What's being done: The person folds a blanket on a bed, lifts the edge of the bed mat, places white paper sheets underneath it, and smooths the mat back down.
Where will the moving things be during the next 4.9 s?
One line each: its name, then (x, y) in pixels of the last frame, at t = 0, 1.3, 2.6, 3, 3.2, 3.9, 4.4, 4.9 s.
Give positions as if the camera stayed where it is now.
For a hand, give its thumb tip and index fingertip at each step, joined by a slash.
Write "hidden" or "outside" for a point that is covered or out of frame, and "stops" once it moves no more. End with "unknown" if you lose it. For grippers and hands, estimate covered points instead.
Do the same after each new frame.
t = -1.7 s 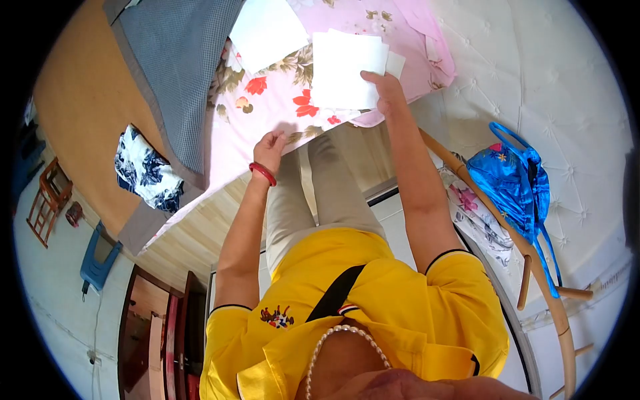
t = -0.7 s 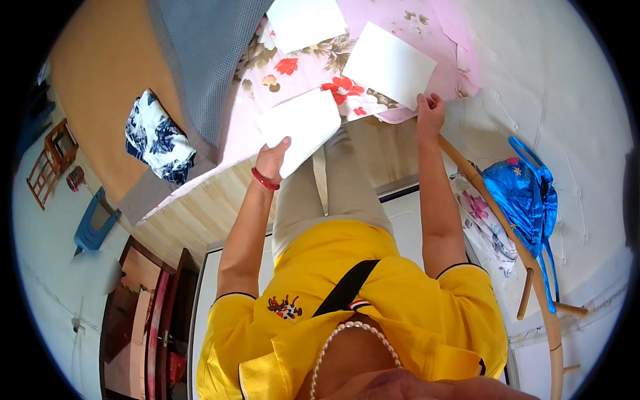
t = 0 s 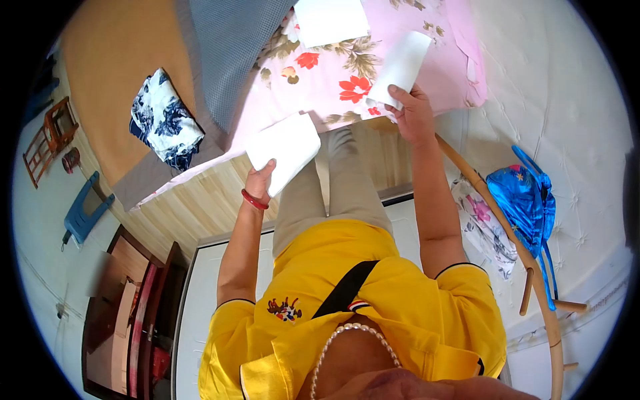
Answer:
white paper sheet: (285, 150) (262, 162) (310, 80) (322, 34) (303, 24) stops
white paper sheet: (399, 72) (308, 83) (316, 97) (316, 97) (316, 97) (316, 97) (316, 97) hidden
brown bed mat with gray border: (150, 55) (150, 55) (150, 55) (150, 55) (150, 55) (153, 26) (150, 33) (159, 25)
left hand: (275, 160)/(276, 151) (262, 174)/(263, 165) (307, 111)/(310, 99) (303, 83)/(302, 80) (277, 82)/(276, 79) (232, 78)/(226, 76) (255, 108)/(255, 101) (219, 19)/(224, 21)
right hand: (395, 87)/(394, 79) (342, 91)/(343, 86) (335, 58)/(335, 56) (329, 15)/(329, 11) (339, 5)/outside (338, 35)/(338, 32) (234, 50)/(236, 41) (331, 107)/(337, 99)

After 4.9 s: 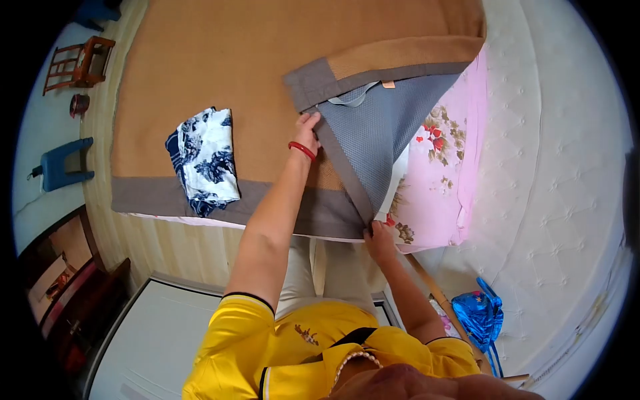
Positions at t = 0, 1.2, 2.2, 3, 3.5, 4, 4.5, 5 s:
brown bed mat with gray border: (265, 75) (292, 54) (347, 82) (337, 98) (331, 89) stops
left hand: (319, 115)/(313, 113) (338, 109)/(341, 107) (446, 259)/(447, 256) (401, 177)/(404, 157) (393, 201)/(398, 181) (342, 171)/(336, 152) (341, 170)/(337, 150) (345, 173)/(338, 154)
right hand: (366, 230)/(372, 226) (398, 139)/(396, 128) (441, 243)/(437, 242) (475, 219)/(475, 224) (461, 173)/(471, 165) (415, 72)/(418, 59) (470, 123)/(479, 117) (430, 180)/(441, 167)

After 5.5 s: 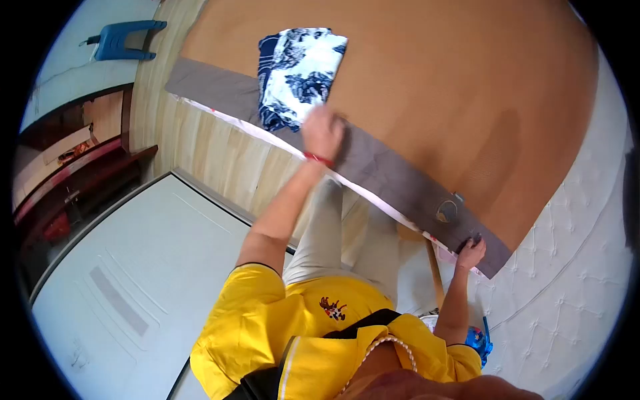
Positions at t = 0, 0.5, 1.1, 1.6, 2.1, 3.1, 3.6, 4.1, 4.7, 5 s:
folded blue and white patterned cloth: (299, 78) (298, 78) (288, 77) (313, 122) (505, 233) (538, 162) stops
left hand: (338, 124)/(333, 111) (284, 63)/(275, 59) (277, 89)/(284, 95) (288, 118)/(308, 113) (406, 305)/(412, 287) (297, 265)/(299, 256) (251, 277)/(253, 273) (236, 266)/(238, 263) (211, 282)/(218, 280) (194, 273)/(200, 271)
right hand: (471, 238)/(479, 236) (325, 141)/(329, 137) (299, 109)/(307, 108) (334, 155)/(343, 130) (482, 308)/(497, 296) (380, 192)/(395, 170) (253, 234)/(263, 221) (193, 206)/(197, 206) (132, 181)/(137, 179) (122, 187)/(126, 182)

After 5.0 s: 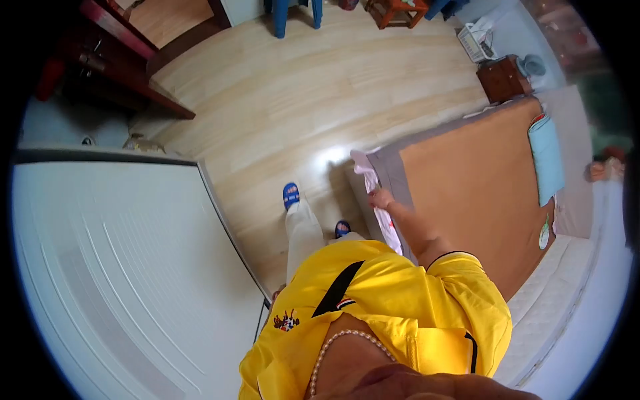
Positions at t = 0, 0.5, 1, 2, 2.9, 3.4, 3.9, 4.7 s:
small greenish patterned socks: hidden (402, 3) (402, 3) (402, 3) (404, 5) (405, 2) outside outside
left hand: (290, 289)/(289, 288) (229, 199)/(229, 199) (292, 98)/(289, 103) (377, 11)/(375, 12) (405, 8)/(400, 2) (404, 6)/(401, 7) outside outside/(375, 1)
right hand: (369, 200)/(370, 200) (364, 180)/(366, 183) (390, 105)/(392, 109) (418, 46)/(417, 50) (418, 39)/(417, 43) (423, 14)/(422, 17) outside outside

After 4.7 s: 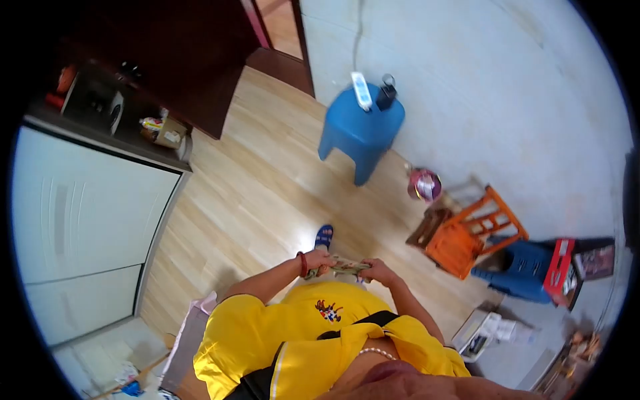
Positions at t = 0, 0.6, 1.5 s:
small greenish patterned socks: (345, 266) (306, 242) (238, 163)
left hand: (335, 262)/(328, 266) (299, 247)/(300, 250) (228, 178)/(237, 174)
right hand: (360, 276)/(358, 271) (335, 238)/(332, 236) (250, 156)/(248, 154)

